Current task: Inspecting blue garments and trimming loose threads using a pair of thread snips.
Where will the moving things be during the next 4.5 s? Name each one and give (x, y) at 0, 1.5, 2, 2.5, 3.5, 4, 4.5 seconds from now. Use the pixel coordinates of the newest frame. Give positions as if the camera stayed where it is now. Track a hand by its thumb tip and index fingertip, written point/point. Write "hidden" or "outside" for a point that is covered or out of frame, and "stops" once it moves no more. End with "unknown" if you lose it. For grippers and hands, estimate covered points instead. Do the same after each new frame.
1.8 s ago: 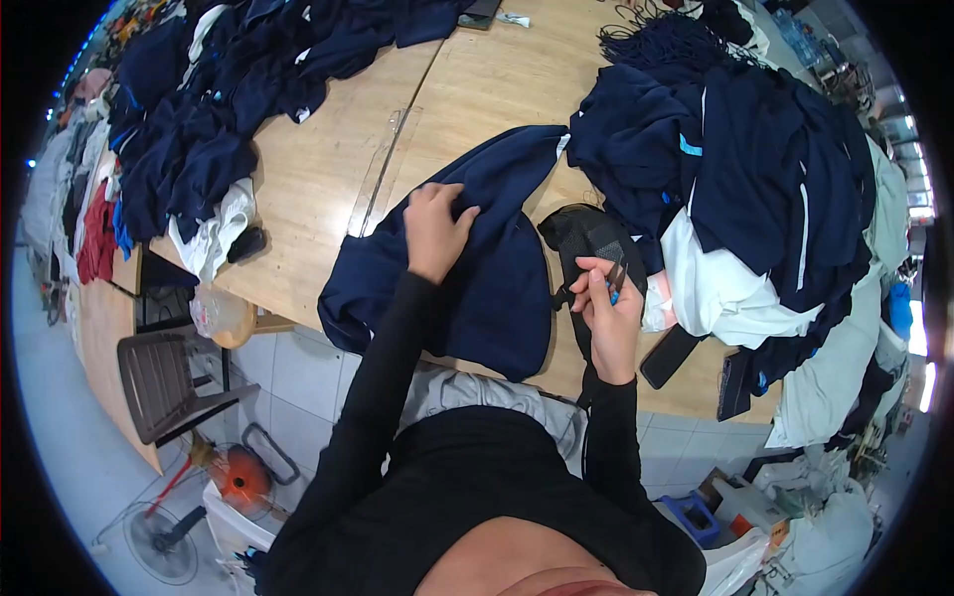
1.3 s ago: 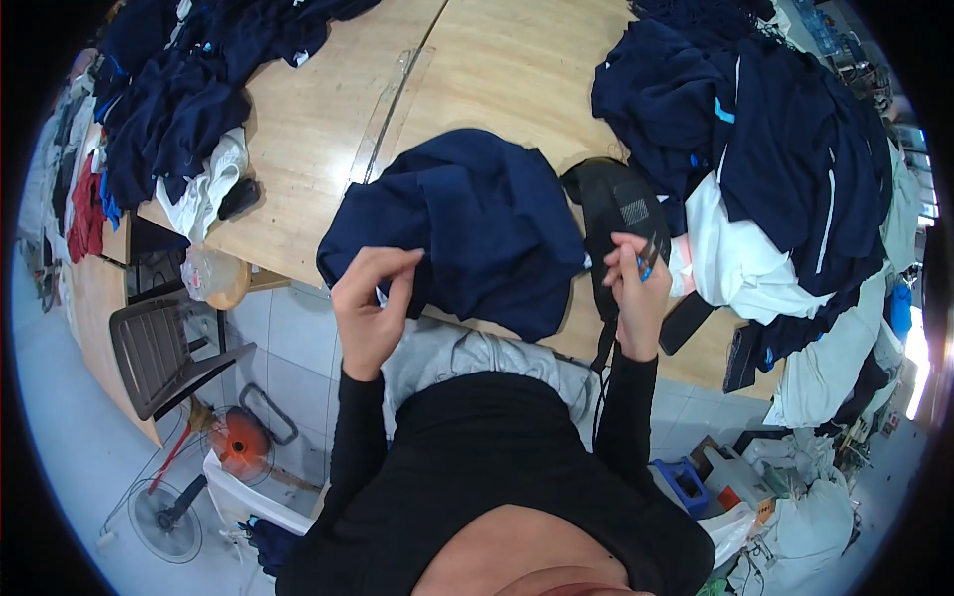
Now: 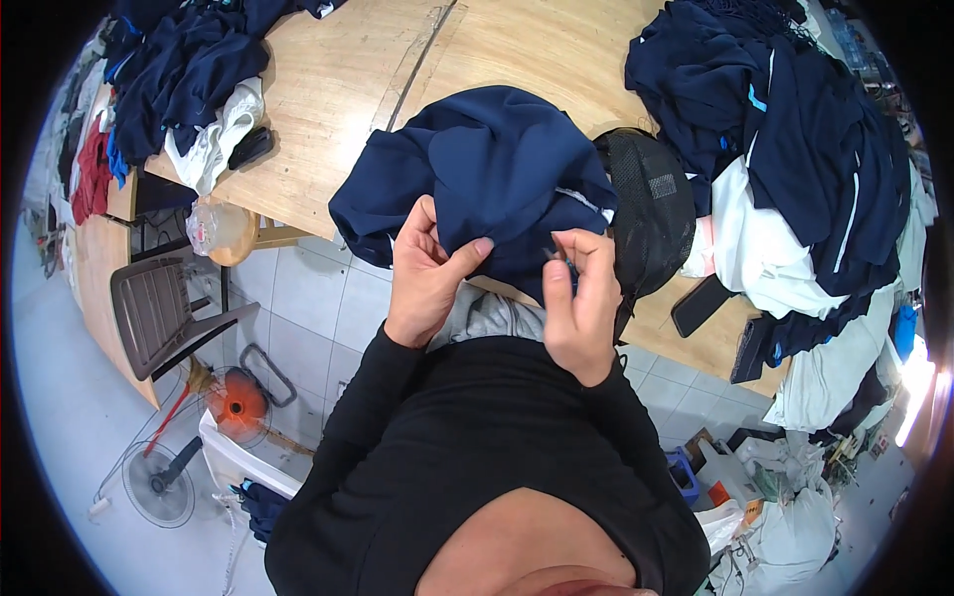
blue-handled thread snips: (563, 261) (553, 270) (555, 268) (583, 251) (569, 225) (565, 241) (537, 215)
left hand: (489, 239)/(458, 222) (497, 265)/(468, 223) (500, 267)/(469, 226) (499, 261)/(467, 224) (402, 192)/(397, 171) (384, 182)/(392, 172) (400, 169)/(397, 176)
right hand: (550, 259)/(561, 240) (522, 267)/(544, 251) (522, 266)/(544, 249) (547, 249)/(573, 220) (554, 221)/(571, 206) (548, 239)/(561, 221) (517, 221)/(537, 199)

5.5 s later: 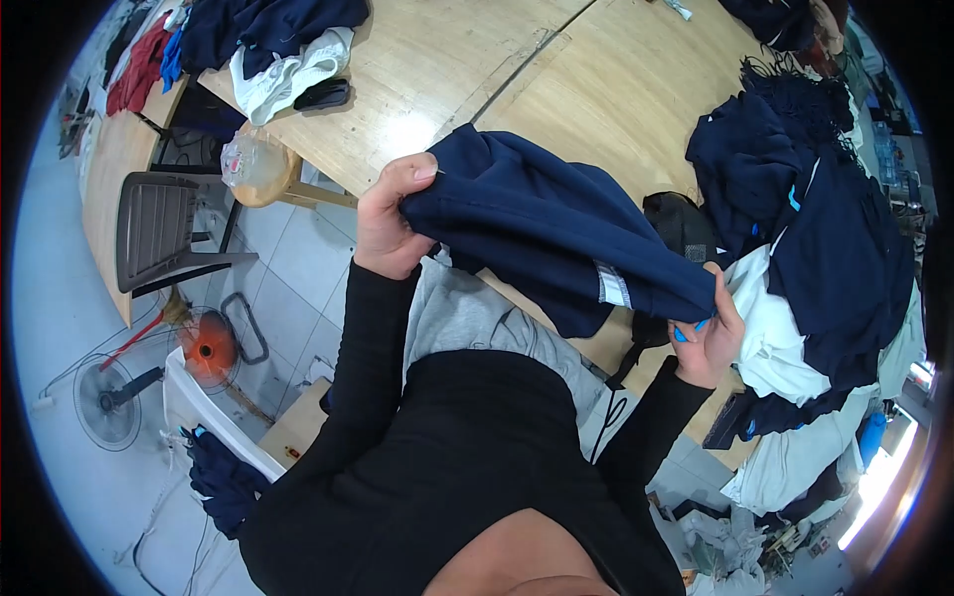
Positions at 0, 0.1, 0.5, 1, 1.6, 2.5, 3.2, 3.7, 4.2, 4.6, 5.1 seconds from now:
navy shorts with white stripes: (544, 223) (547, 228) (556, 216) (552, 216) (544, 212) (541, 199) (542, 204) (541, 204) (544, 219) (520, 208) (535, 207)
blue-handled thread snips: (690, 328) (692, 333) (693, 299) (685, 295) (690, 278) (628, 293) (624, 298) (620, 308) (684, 322) (623, 266) (695, 290)
left hand: (416, 161)/(419, 180) (420, 174)/(420, 192) (400, 155)/(431, 138) (451, 196)/(464, 185) (562, 218)/(568, 240) (580, 226)/(585, 235) (586, 263)/(577, 267) (575, 291)/(578, 285) (485, 176)/(495, 168) (557, 301)/(560, 306) (596, 298)/(621, 298)
right hand: (719, 278)/(707, 270) (723, 283)/(712, 275) (706, 258)/(698, 259) (703, 260)/(696, 261) (695, 250)/(675, 232) (606, 289)/(625, 269) (600, 289)/(618, 275) (589, 305)/(616, 284) (702, 285)/(704, 276) (601, 249)/(618, 235) (667, 268)/(667, 261)

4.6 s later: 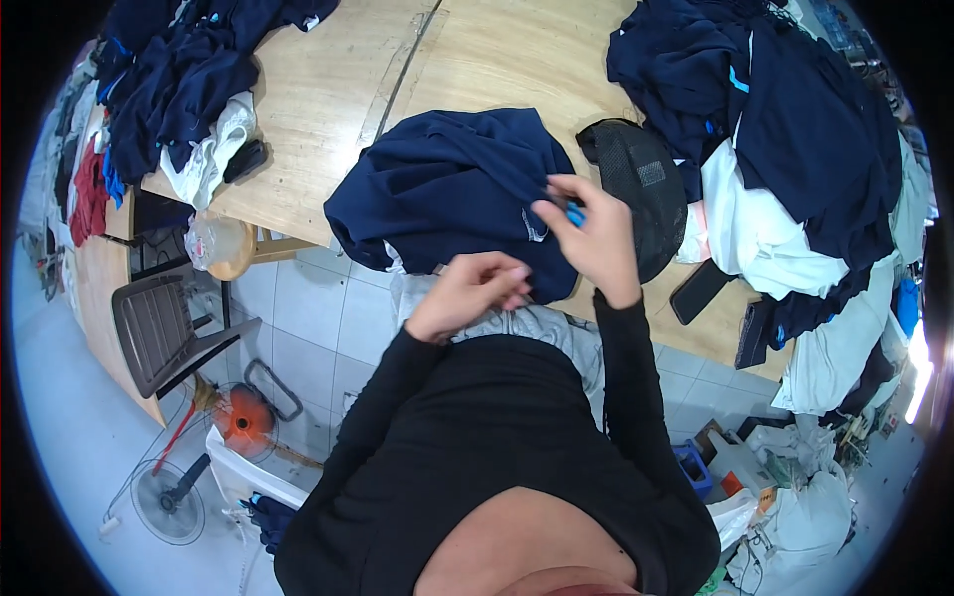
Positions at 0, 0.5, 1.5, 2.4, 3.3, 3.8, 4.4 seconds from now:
navy shorts with white stripes: (455, 194) (458, 189) (468, 176) (466, 178) (474, 191) (514, 130) (484, 142)
blue-handled thread snips: (572, 213) (647, 213) (576, 267) hidden (614, 230) (652, 186) (589, 265)
left hand: (518, 272)/(527, 275) (545, 258)/(577, 248) (510, 239)/(491, 214) (518, 244)/(495, 222) (403, 182)/(373, 137) (313, 30)/(321, 10) (411, 194)/(393, 160)
right hand: (543, 205)/(556, 184) (607, 200)/(605, 193) (549, 268)/(564, 247) (560, 254)/(563, 246) (584, 221)/(599, 208) (636, 169)/(657, 149) (568, 249)/(568, 244)

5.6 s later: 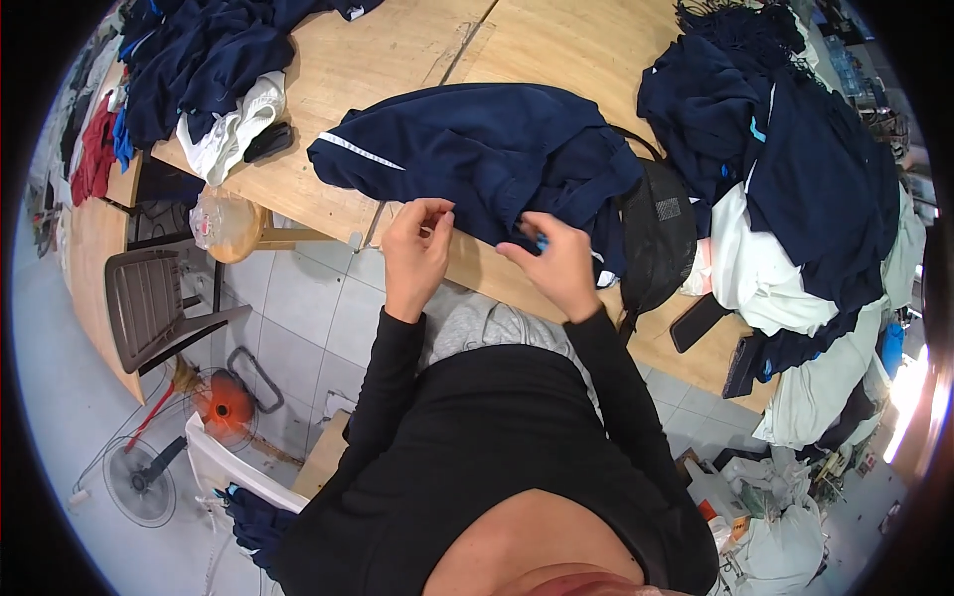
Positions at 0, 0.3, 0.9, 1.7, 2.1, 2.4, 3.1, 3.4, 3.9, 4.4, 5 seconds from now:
navy shorts with white stripes: (484, 161) (479, 173) (490, 178) (472, 195) (465, 188) (467, 190) (473, 186) (480, 181) (478, 188) (482, 191) (497, 215)
blue-handled thread snips: (537, 241) (577, 266) (585, 272) (569, 315) (583, 271) (591, 242) (658, 261) (644, 267) (635, 273) (627, 258) (706, 270)
left hand: (447, 213)/(443, 210) (398, 218)/(393, 212) (462, 199)/(430, 153) (318, 206)/(314, 202) (466, 245)/(456, 265) (424, 234)/(429, 228) (373, 277)/(347, 133) (370, 234)/(320, 142) (408, 199)/(405, 183) (396, 211)/(410, 203) (289, 201)/(321, 176)
right hand: (511, 242)/(525, 220) (537, 261)/(549, 243) (558, 270)/(555, 267) (542, 300)/(538, 291) (601, 218)/(615, 201) (566, 237)/(570, 235) (635, 239)/(637, 230) (624, 242)/(624, 230) (619, 253)/(616, 245) (606, 256)/(605, 260) (702, 267)/(687, 263)

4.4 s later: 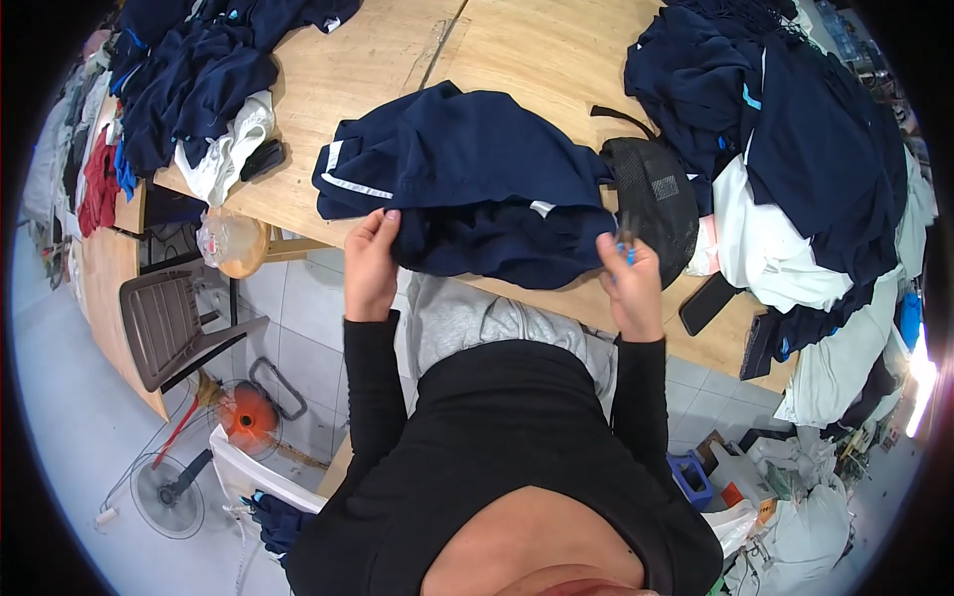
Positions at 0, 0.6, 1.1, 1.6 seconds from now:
navy shorts with white stripes: (474, 186) (483, 209) (483, 211) (496, 205)
blue-handled thread snips: (628, 243) (709, 250) (716, 249) (704, 247)
left hand: (392, 214)/(405, 205) (284, 214)/(311, 187) (296, 214)/(313, 200) (350, 196)/(371, 190)
right hand: (605, 242)/(604, 247) (704, 247)/(688, 244) (709, 243)/(694, 239) (704, 239)/(689, 236)

